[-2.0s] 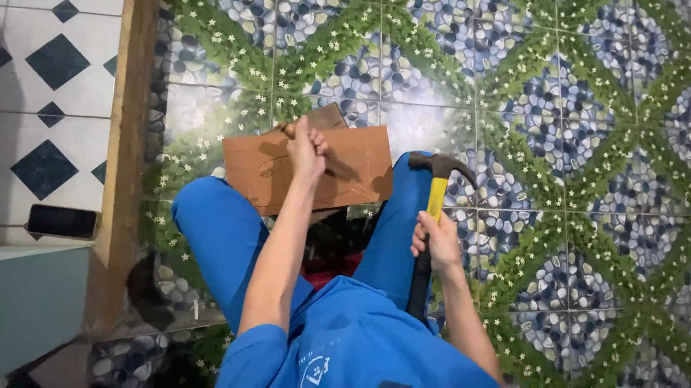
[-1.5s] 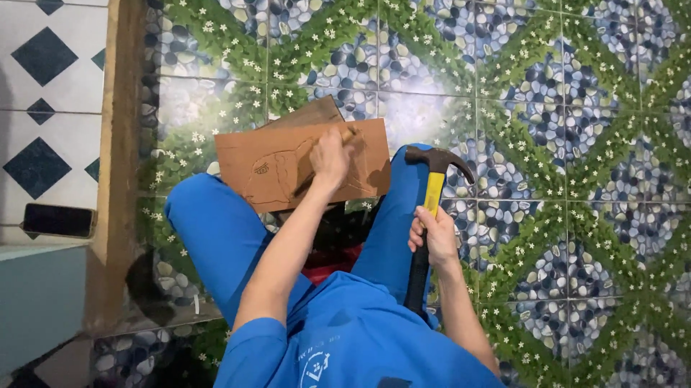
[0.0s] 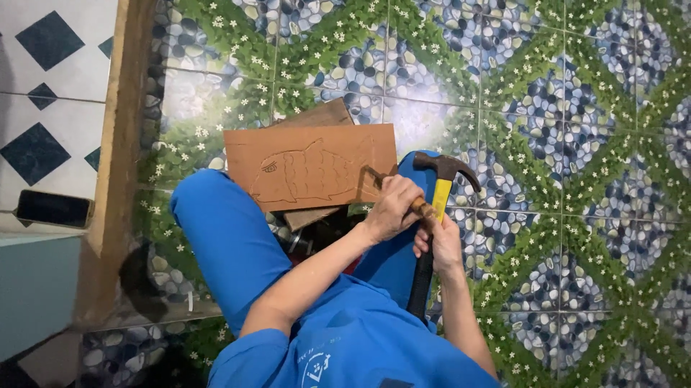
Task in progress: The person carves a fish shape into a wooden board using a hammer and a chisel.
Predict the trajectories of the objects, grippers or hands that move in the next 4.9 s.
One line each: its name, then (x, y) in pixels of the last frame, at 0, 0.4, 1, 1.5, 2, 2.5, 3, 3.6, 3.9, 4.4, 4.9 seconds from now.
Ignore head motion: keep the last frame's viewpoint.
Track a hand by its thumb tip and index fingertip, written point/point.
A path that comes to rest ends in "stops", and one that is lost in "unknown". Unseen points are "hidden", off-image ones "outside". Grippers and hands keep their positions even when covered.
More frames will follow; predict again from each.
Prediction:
claw hammer with yellow and black handle: (437, 213) (438, 212) (440, 213) (440, 212) (438, 213) (442, 213) (468, 216) (463, 209) (452, 214) stops
wood-handled chisel: (402, 195) (400, 196) (400, 192) (398, 178) (400, 183) (394, 167) (387, 162) (382, 160) (392, 193) (315, 150) (296, 155)
left hand: (426, 202)/(422, 200) (423, 208)/(420, 205) (430, 202)/(424, 196) (420, 181)/(422, 177) (426, 185)/(426, 182) (418, 168)/(413, 168) (407, 157)/(408, 162) (405, 159)/(401, 157) (410, 202)/(410, 206) (366, 161)/(343, 138) (335, 168)/(321, 141)
right hand: (429, 211)/(426, 219) (428, 214)/(430, 221) (430, 212)/(429, 219) (430, 212)/(428, 219) (430, 211)/(427, 218) (434, 211)/(433, 219) (451, 215)/(440, 227) (447, 209)/(440, 226) (440, 215)/(435, 223) stops

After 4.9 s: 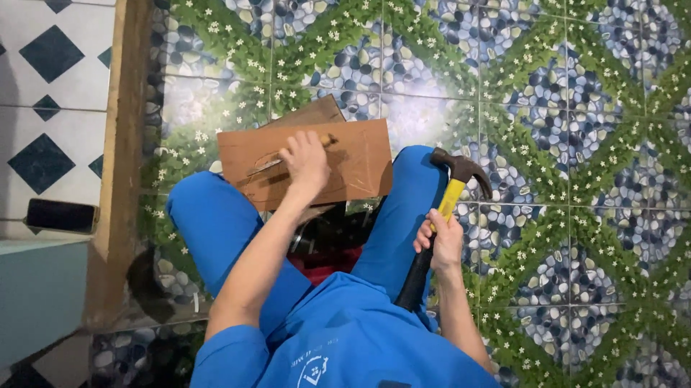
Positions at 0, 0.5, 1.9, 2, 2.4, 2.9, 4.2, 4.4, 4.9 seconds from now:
claw hammer with yellow and black handle: (444, 211) (445, 211) (445, 210) (445, 210) (445, 210) (443, 210) (415, 167) (437, 179) (433, 209)
wood-handled chisel: (293, 156) (328, 146) (311, 136) (317, 135) (331, 133) (352, 145) (363, 140) (349, 136) (317, 140)
left hand: (332, 168)/(317, 142) (345, 131)/(340, 130) (300, 111)/(296, 110) (310, 106)/(309, 114) (344, 113)/(340, 125) (373, 131)/(364, 139) (379, 139)/(369, 134) (366, 130)/(357, 125) (307, 133)/(301, 119)
right hand: (435, 209)/(431, 216) (436, 210)/(433, 216) (434, 209)/(432, 216) (434, 209)/(432, 216) (434, 210)/(431, 217) (433, 209)/(430, 216) (408, 177)/(419, 176) (414, 185)/(426, 201) (421, 209)/(421, 220)

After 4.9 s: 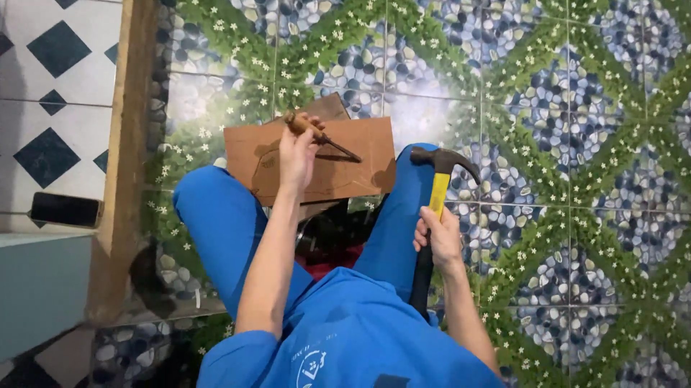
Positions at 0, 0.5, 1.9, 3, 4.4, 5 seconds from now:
claw hammer with yellow and black handle: (436, 207) (440, 209) (450, 212) (449, 212) (469, 209) (451, 207)
wood-handled chisel: (322, 138) (391, 193) (397, 198) (401, 192) (394, 166) (386, 157)
left hand: (312, 130)/(306, 117) (423, 197)/(408, 207) (426, 209)/(415, 213) (423, 198)/(414, 203) (429, 162)/(408, 172) (420, 152)/(402, 165)
right hand: (425, 207)/(424, 217) (431, 208)/(428, 216) (442, 211)/(439, 220) (441, 212)/(438, 218) (458, 212)/(455, 218) (437, 212)/(437, 222)

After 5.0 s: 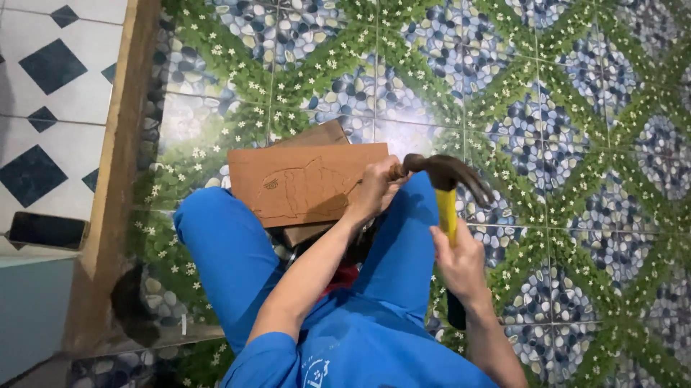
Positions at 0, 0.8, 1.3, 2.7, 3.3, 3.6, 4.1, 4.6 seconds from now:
claw hammer with yellow and black handle: (448, 224) (474, 219) (455, 240) (446, 232) stops
wood-handled chisel: (383, 176) (385, 186) (343, 164) (328, 218) (341, 136) (341, 137) (309, 147) (328, 143)
left hand: (415, 171)/(399, 183) (411, 189)/(408, 191) (381, 166)/(375, 164) (361, 228)/(363, 187) (360, 130)/(357, 126) (346, 113)/(345, 122) (282, 108)/(296, 130) (327, 110)/(330, 131)
right hand: (435, 229)/(435, 238) (460, 221)/(455, 234) (445, 241)/(443, 248) (435, 234)/(434, 239) stops

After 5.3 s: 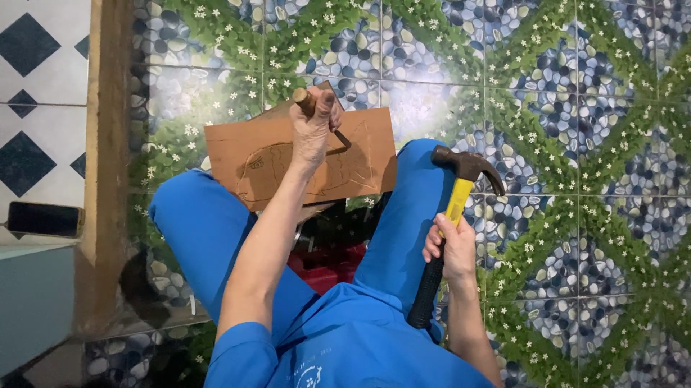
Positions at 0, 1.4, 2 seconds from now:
left hand: (330, 86)/(329, 111) (343, 87)/(341, 110) (344, 85)/(345, 106)

